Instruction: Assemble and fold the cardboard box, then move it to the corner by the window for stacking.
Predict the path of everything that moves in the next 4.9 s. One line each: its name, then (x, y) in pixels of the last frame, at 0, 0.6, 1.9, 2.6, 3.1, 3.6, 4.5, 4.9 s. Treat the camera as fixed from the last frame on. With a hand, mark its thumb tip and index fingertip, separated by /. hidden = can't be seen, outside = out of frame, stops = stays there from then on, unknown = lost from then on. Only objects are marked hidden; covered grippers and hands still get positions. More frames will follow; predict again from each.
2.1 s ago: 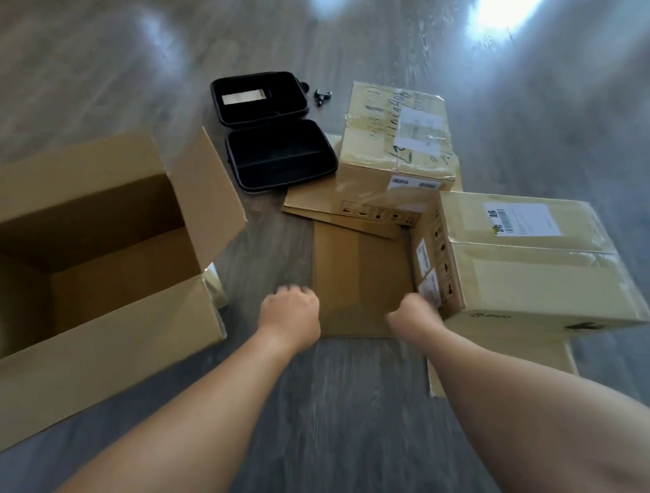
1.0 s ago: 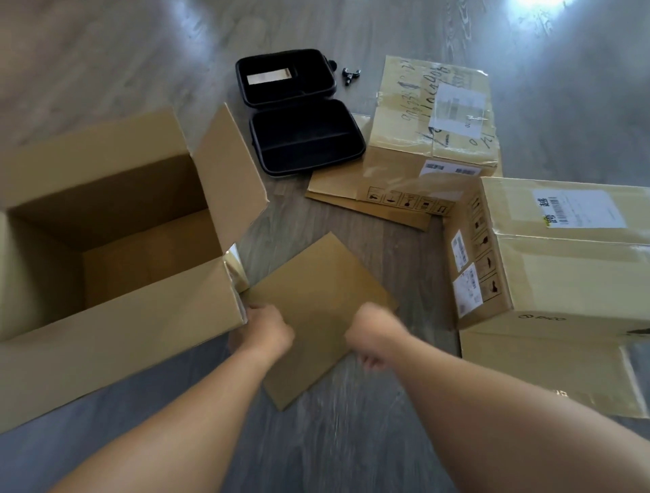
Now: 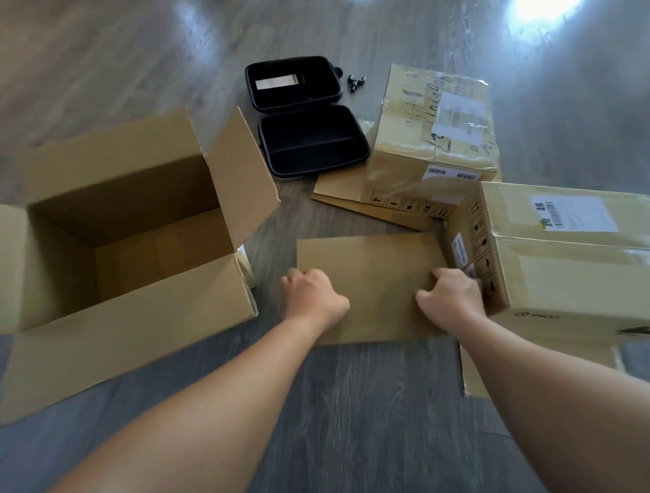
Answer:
flat cardboard sheet: (372, 288) (407, 181) (107, 238) (97, 266) (97, 266) (97, 266) hidden hidden
cardboard box with handwritten 11/20: (132, 254) (132, 254) (132, 254) (132, 254) (142, 255) (159, 251) (159, 242) (160, 245)
left hand: (333, 298)/(320, 292) (349, 185)/(338, 177) (36, 278)/(48, 254) outside outside (35, 275)/(38, 289) (7, 299)/(21, 297) outside/(2, 310)
right hand: (420, 288)/(431, 279) (460, 198)/(473, 205) (171, 242)/(197, 216) (232, 201)/(253, 188) (143, 212)/(150, 201) (242, 253)/(210, 233) (205, 232)/(228, 245) (213, 248)/(232, 224)

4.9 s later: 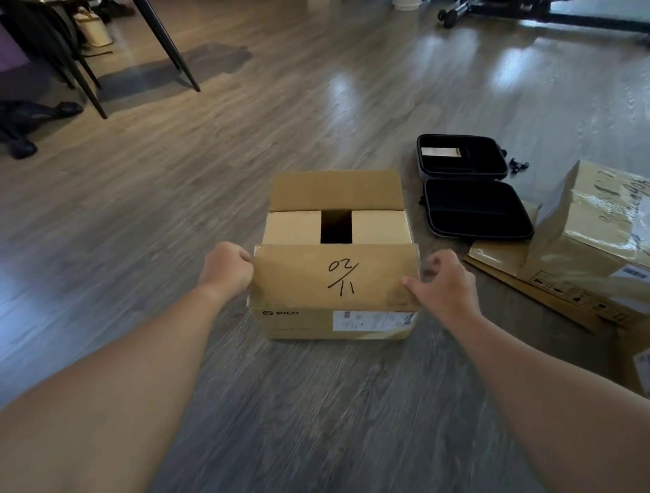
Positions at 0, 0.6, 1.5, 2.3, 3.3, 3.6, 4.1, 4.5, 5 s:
cardboard box with handwritten 11/20: (336, 262) (341, 286) (350, 289) (354, 306) outside hidden hidden hidden hidden
left hand: (239, 273)/(250, 277) (281, 278)/(272, 273) (287, 284)/(274, 264) (287, 281)/(281, 255) (106, 189)/(103, 168) unknown
right hand: (403, 280)/(422, 265) (403, 274)/(403, 263) (403, 262)/(429, 212) (403, 288)/(412, 264) (294, 144)/(314, 113) outside unknown

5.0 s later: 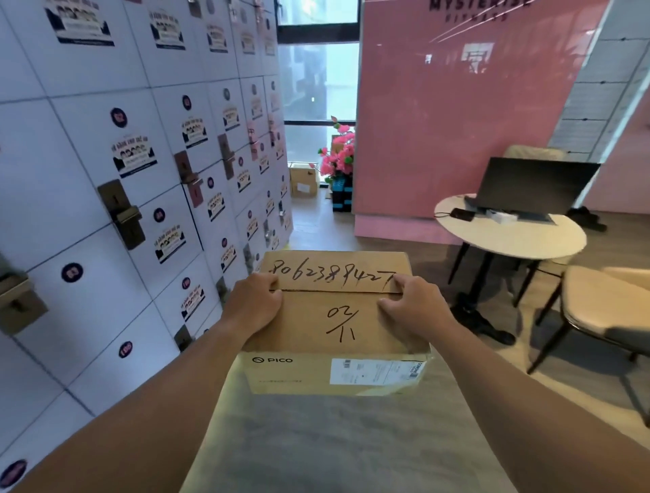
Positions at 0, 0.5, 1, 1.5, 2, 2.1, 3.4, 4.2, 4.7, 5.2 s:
cardboard box with handwritten 11/20: (336, 319) (314, 201) (327, 166) (322, 146) (319, 131) (319, 128) (299, 121) (282, 137) (279, 147) (279, 141)
left hand: (276, 286)/(277, 286) (282, 200)/(283, 201) (303, 165)/(304, 167) (304, 149)/(304, 150) (305, 133)/(305, 133) (305, 131)/(305, 131) (288, 123)/(287, 123) (273, 141)/(273, 141) (270, 150)/(270, 150) (277, 144)/(275, 146)
right hand: (375, 295)/(388, 295) (342, 204)/(348, 201) (343, 168)/(349, 165) (334, 151)/(340, 149) (330, 134)/(333, 134) (330, 131)/(332, 132) (309, 124)/(308, 125) (292, 142)/(293, 142) (289, 152)/(289, 151) (289, 145)/(292, 147)

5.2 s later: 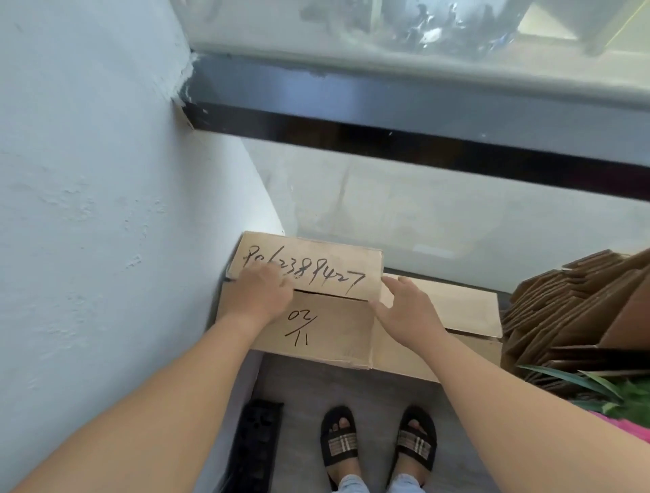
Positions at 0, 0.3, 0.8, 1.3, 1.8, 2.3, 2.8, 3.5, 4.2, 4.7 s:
cardboard box with handwritten 11/20: (303, 300) (317, 319) hidden hidden hidden hidden hidden hidden hidden hidden
left hand: (289, 276)/(279, 279) (411, 244)/(385, 241) outside unknown
right hand: (374, 298)/(385, 276) (483, 285)/(490, 275) unknown

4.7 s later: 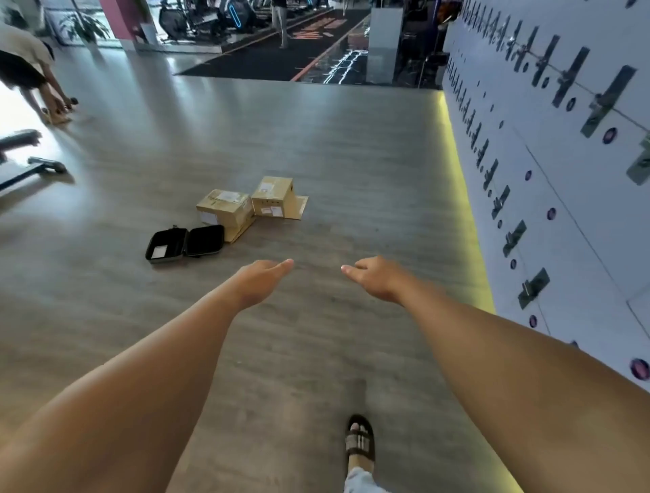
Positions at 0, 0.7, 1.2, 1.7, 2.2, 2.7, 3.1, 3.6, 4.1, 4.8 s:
cardboard box with white shipping label: (273, 196) (273, 196) (273, 196) (273, 196) (273, 196) (273, 196) (273, 196) (279, 194) (286, 201) (263, 209)
left hand: (293, 258)/(282, 266) (295, 143)/(288, 158) (287, 115)/(283, 129) (271, 108)/(268, 121) (255, 118)/(254, 131) (269, 164)/(273, 171) (269, 194)/(269, 195) (266, 189)/(264, 200) (272, 200)/(275, 204) (283, 215)/(287, 217)
right hand: (341, 268)/(356, 283) (317, 148)/(326, 157) (309, 113)/(316, 118) (287, 100)/(291, 106) (264, 111)/(265, 116) (276, 154)/(275, 158) (275, 181)/(274, 180) (274, 172)/(278, 174) (269, 178)/(275, 181) (272, 195)/(265, 192)

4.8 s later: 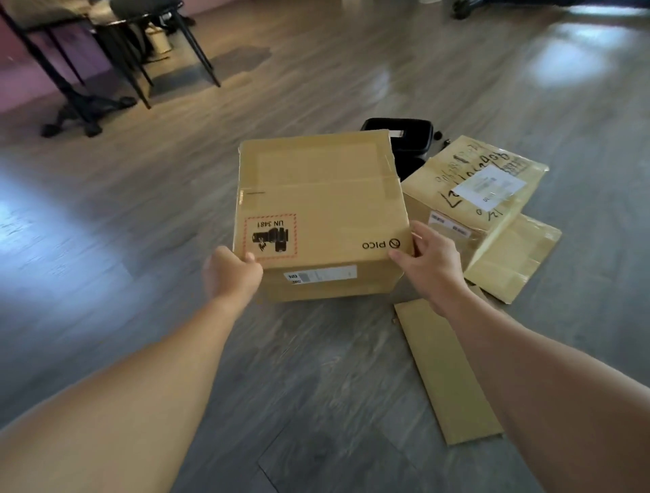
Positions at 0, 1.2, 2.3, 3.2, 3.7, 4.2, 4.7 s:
cardboard box with white shipping label: (322, 213) (323, 288) (320, 272) (292, 292) (286, 290) stops
left hand: (245, 251)/(239, 262) (254, 318)/(251, 327) (265, 301)/(261, 310) (235, 324)/(215, 304) (232, 323)/(231, 333) (409, 314)/(406, 316) (440, 381)/(439, 381)
right hand: (387, 251)/(397, 225) (380, 315)/(389, 288) (385, 270)/(380, 253) (337, 321)/(343, 296) (341, 314)/(362, 280) (446, 307)/(457, 303) (514, 360)/(532, 353)

